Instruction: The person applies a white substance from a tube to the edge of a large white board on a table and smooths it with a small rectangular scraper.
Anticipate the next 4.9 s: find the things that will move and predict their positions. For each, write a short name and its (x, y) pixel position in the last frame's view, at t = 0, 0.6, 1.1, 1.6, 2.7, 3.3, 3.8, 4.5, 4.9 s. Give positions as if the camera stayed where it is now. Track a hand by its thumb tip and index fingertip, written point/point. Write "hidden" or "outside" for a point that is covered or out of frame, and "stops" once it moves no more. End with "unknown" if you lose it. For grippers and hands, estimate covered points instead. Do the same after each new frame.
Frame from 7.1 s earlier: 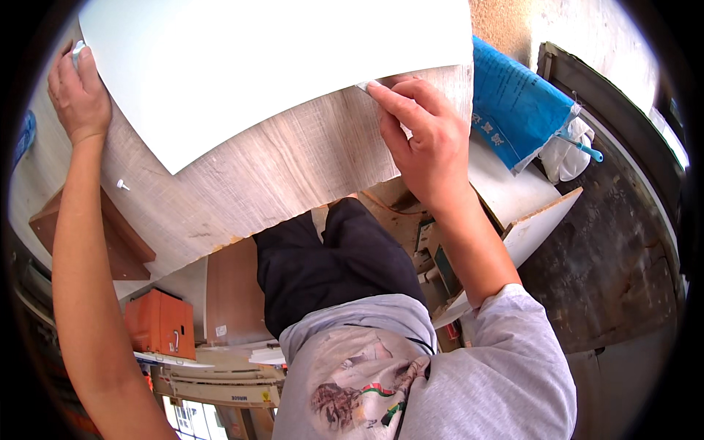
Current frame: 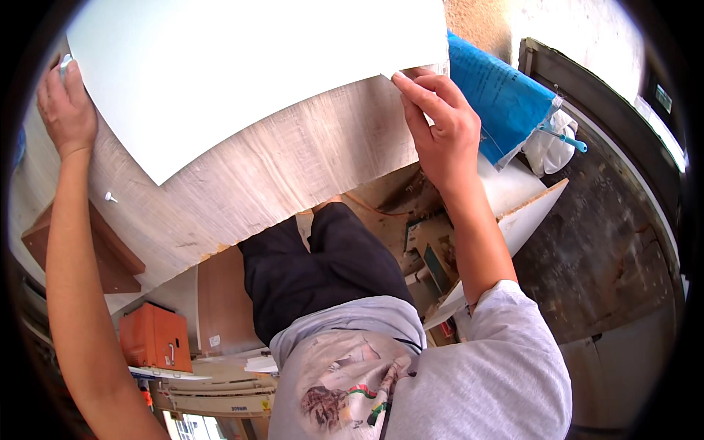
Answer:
small rectangular metal scraper: (392, 77) (358, 92) (338, 98) (336, 93) (344, 86) (318, 98) (285, 110) (252, 124) (241, 131)
right hand: (412, 97)/(405, 77) (382, 110)/(372, 91) (364, 117)/(353, 97) (363, 118)/(350, 95) (372, 112)/(359, 90) (346, 116)/(332, 96) (318, 131)/(300, 114) (287, 144)/(269, 128) (276, 151)/(256, 134)

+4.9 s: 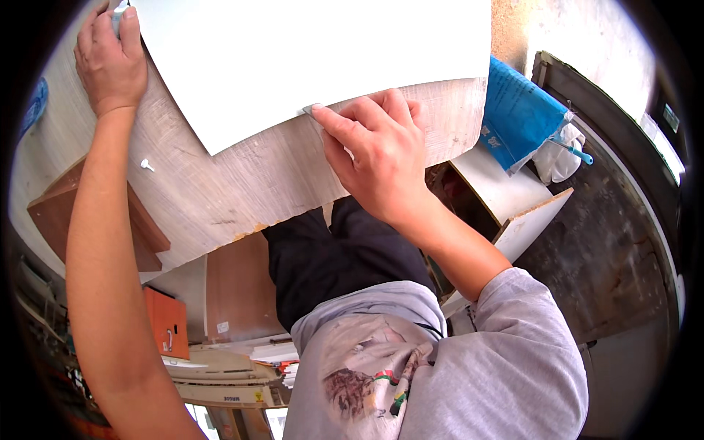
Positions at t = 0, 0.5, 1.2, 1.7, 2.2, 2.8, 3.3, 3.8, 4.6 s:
small rectangular metal scraper: (310, 111) (287, 123) (413, 172) (478, 205) hidden hidden (437, 146) (464, 207) (443, 187)
small white tube: (121, 12) (122, 15) (132, 13) (158, 54) (205, 226) (189, 237) (214, 177) hidden (232, 180)
left hand: (134, 11)/(121, 2) (136, 9)/(123, 2) (149, 7)/(133, 7) (179, 54)/(168, 50) (224, 228)/(206, 222) (215, 229)/(206, 229) (240, 181)/(222, 176) unknown
right hand: (340, 135)/(327, 116) (316, 145)/(303, 126) (272, 196)/(265, 186) (476, 217)/(469, 216) unknown

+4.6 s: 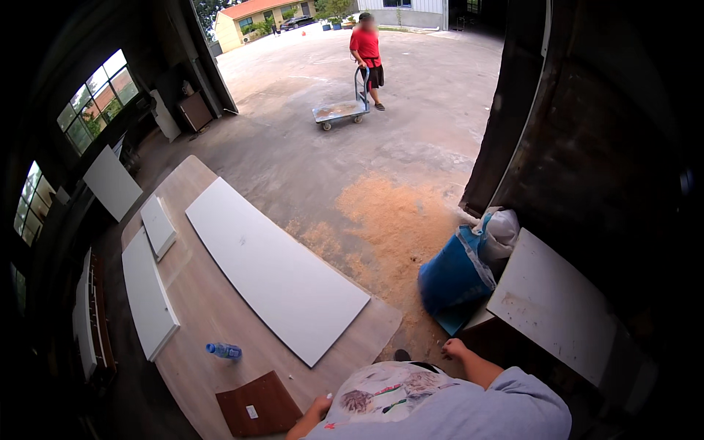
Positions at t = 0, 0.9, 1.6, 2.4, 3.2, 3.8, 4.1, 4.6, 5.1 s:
small rectangular metal scraper: (442, 344) (426, 331) (409, 265) (391, 206) (299, 162) (251, 142) (227, 150) (191, 168) (196, 167)
small white tube: (329, 396) (293, 336) (363, 332) (322, 274) (258, 216) (230, 185) (216, 191) (208, 198) (199, 205)
left hand: (341, 393)/(338, 397) (309, 320)/(309, 324) (377, 323)/(375, 329) (330, 269)/(334, 271) (264, 212)/(266, 216) (232, 185)/(223, 189) (216, 191)/(209, 199) (227, 179)/(222, 189) (216, 190)/(211, 199)
right hand: (443, 350)/(443, 351) (440, 326)/(442, 327) (435, 276)/(438, 279) (392, 205)/(395, 208) (330, 162)/(335, 165) (250, 141)/(253, 142) (227, 148)/(228, 150) (190, 167)/(192, 169) (195, 166)/(196, 167)

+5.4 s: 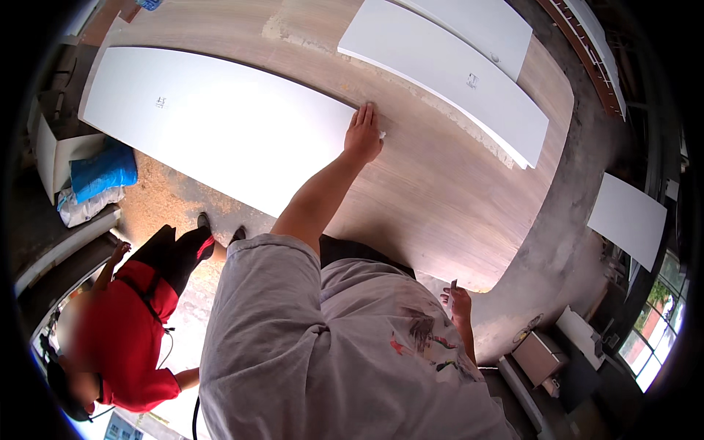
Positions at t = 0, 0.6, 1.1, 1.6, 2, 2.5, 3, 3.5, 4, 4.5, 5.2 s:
small rectangular metal scraper: (453, 287) (457, 202) (453, 217) (455, 208) (435, 204) (354, 181) (302, 141) (311, 136) (322, 147) (302, 143) (295, 153)
small white tube: (383, 135) (409, 161) (370, 197) (346, 221) (332, 236) (289, 264) (248, 290) (243, 266) hidden hidden hidden
left hand: (383, 141)/(380, 114) (408, 158)/(403, 151) (375, 196)/(351, 176) (331, 290)/(330, 287) (336, 240)/(331, 240) (276, 289)/(279, 289) (256, 283)/(258, 282) (250, 263)/(252, 265) (241, 230)/(241, 233) (239, 247)/(238, 251) (242, 245)/(241, 243)
right hand: (456, 287)/(453, 288) (461, 205)/(460, 205) (457, 218)/(456, 218) (459, 207)/(457, 207) (432, 205)/(430, 203) (354, 183)/(357, 179) (308, 143)/(312, 140) (312, 141)/(315, 137) (325, 148)/(328, 145) (307, 138)/(309, 137) (298, 151)/(300, 151)

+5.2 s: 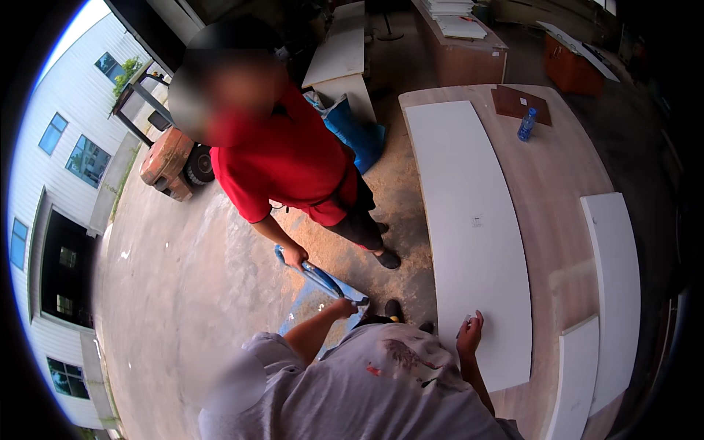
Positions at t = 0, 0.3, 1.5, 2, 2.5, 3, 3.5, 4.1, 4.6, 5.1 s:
small rectangular metal scraper: (468, 321) (485, 317) (484, 326) (476, 320) (459, 332) (498, 307) (471, 328) (474, 322) (475, 310) (484, 257)
left hand: (359, 311)/(359, 308) (364, 310)/(361, 310) (367, 308)/(364, 308) (358, 309)/(353, 307) (367, 308)/(366, 304) (364, 313)/(364, 309) (371, 311)/(369, 306) (389, 291)/(384, 292) (375, 295)/(379, 292) (389, 232)/(388, 233)
right hand: (471, 323)/(472, 324) (479, 321)/(483, 322) (484, 329)/(487, 330) (473, 318)/(475, 319) (467, 335)/(465, 335) (497, 305)/(494, 305) (474, 330)/(471, 330) (476, 322)/(474, 322) (477, 311)/(475, 311) (487, 259)/(485, 260)

